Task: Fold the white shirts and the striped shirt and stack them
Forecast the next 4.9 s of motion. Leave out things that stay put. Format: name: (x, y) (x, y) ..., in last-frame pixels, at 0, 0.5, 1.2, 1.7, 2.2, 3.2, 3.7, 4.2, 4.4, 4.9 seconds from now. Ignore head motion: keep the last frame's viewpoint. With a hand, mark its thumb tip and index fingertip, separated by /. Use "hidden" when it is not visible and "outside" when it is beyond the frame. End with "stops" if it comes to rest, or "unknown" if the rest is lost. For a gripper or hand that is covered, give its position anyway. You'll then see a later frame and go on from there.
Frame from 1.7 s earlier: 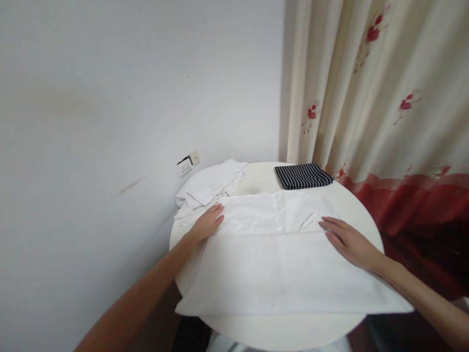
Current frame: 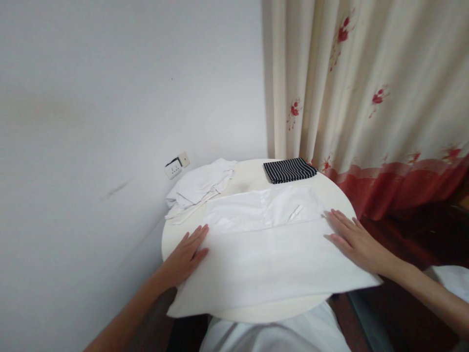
white shirt: (268, 250) (272, 252) (267, 243) (267, 227) stops
left hand: (206, 251)/(210, 229) (190, 325)/(204, 272) (163, 253)/(168, 255) (210, 212)/(208, 215) (209, 213)/(209, 215) (272, 225)/(274, 211) (273, 225)/(272, 212) (274, 225)/(271, 210) (274, 224)/(271, 211) (243, 211)/(245, 207)
right hand: (332, 237)/(325, 215) (361, 288)/(338, 256) (358, 213)/(358, 212) (310, 197)/(313, 200) (307, 196)/(313, 199) (275, 221)/(270, 208) (296, 201)/(296, 193) (269, 207)/(266, 199) (269, 207)/(266, 199) (286, 199)/(285, 198)

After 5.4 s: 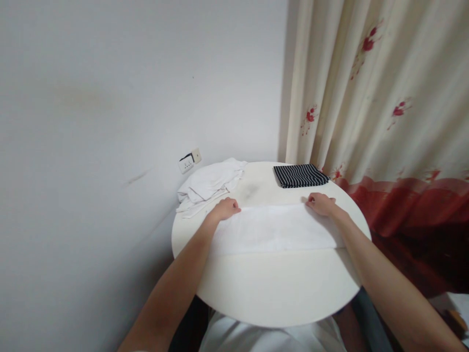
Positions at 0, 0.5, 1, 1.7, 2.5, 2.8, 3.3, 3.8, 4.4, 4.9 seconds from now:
left hand: (238, 210)/(237, 211) (238, 211)/(238, 211) (240, 206)/(241, 202) (248, 214)/(248, 204) (271, 215)/(276, 204) (276, 218)/(279, 205) (272, 214)/(274, 204) (271, 208)/(275, 203) (271, 204)/(271, 204) (272, 202)/(273, 205)
right hand: (308, 202)/(308, 202) (307, 197)/(307, 198) (277, 214)/(276, 203) (289, 211)/(288, 201) (273, 216)/(268, 203) (278, 214)/(273, 203) (279, 211)/(276, 202) (278, 212)/(276, 204) (288, 204)/(286, 203) (276, 203)/(276, 204)

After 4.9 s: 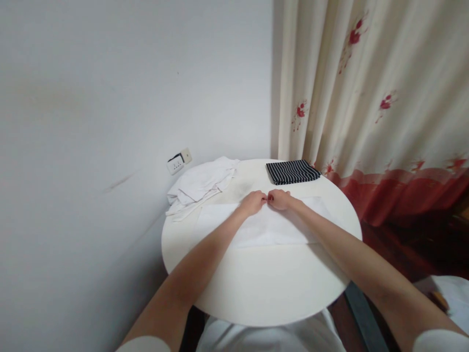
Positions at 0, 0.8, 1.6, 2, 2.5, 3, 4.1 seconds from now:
left hand: (265, 202)/(266, 204) (263, 201)/(265, 202) (268, 210)/(270, 200) (269, 209)/(269, 200) (265, 211)/(268, 200) (224, 214)/(223, 204) unknown
right hand: (269, 202)/(269, 203) (267, 201)/(267, 201) (272, 214)/(272, 202) (306, 201)/(310, 193) (272, 212)/(270, 201) (273, 212)/(270, 202) (294, 222)/(293, 209)

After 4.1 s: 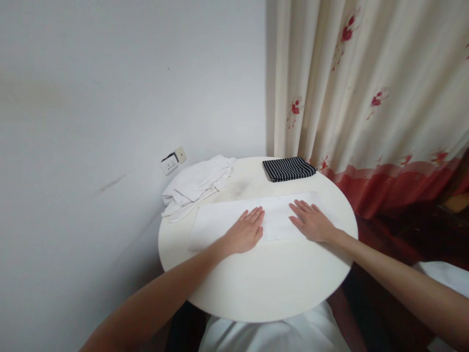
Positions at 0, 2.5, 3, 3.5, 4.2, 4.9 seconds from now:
white shirt: (269, 219) hidden (278, 207) (281, 204) (282, 205) (271, 209)

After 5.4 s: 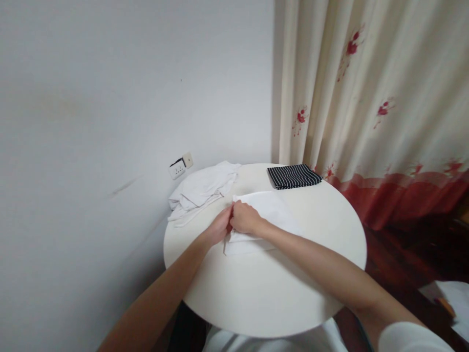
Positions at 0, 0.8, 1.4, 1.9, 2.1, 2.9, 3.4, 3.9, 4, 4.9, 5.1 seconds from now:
left hand: (237, 204)/(245, 208) (236, 213)/(238, 213) (260, 221)/(263, 211) (260, 222)/(264, 212) (260, 222)/(264, 212) (260, 222)/(263, 212) (261, 222)/(263, 211) (257, 221)/(261, 211) (252, 216)/(253, 207) (242, 210)/(244, 205) (241, 210)/(244, 205)
right hand: (234, 222)/(233, 216) (270, 206)/(268, 199) (267, 214)/(261, 205) (281, 206)/(282, 201) (280, 199)/(276, 194) (294, 240)/(283, 216) (303, 245)/(283, 235) (259, 220)/(257, 208) (261, 223)/(261, 211) (235, 262)/(233, 236) (235, 286)/(227, 259)

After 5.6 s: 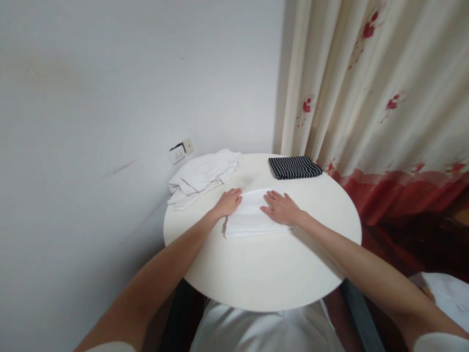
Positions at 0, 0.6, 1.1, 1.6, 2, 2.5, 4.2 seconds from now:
white shirt: (258, 213) (258, 213) (258, 213) (258, 213) (258, 213) (270, 200) (291, 166)
left hand: (241, 197)/(244, 192) (240, 196)/(243, 192) (240, 196)/(243, 192) (229, 200)/(225, 192) (234, 212)/(227, 201) (248, 202)/(250, 188) (284, 162)/(283, 159)
right hand: (263, 206)/(265, 196) (290, 183)/(288, 181) (278, 218)/(272, 204) (290, 204)/(291, 196) (282, 204)/(285, 211) (288, 198)/(286, 194) (295, 158)/(295, 159)

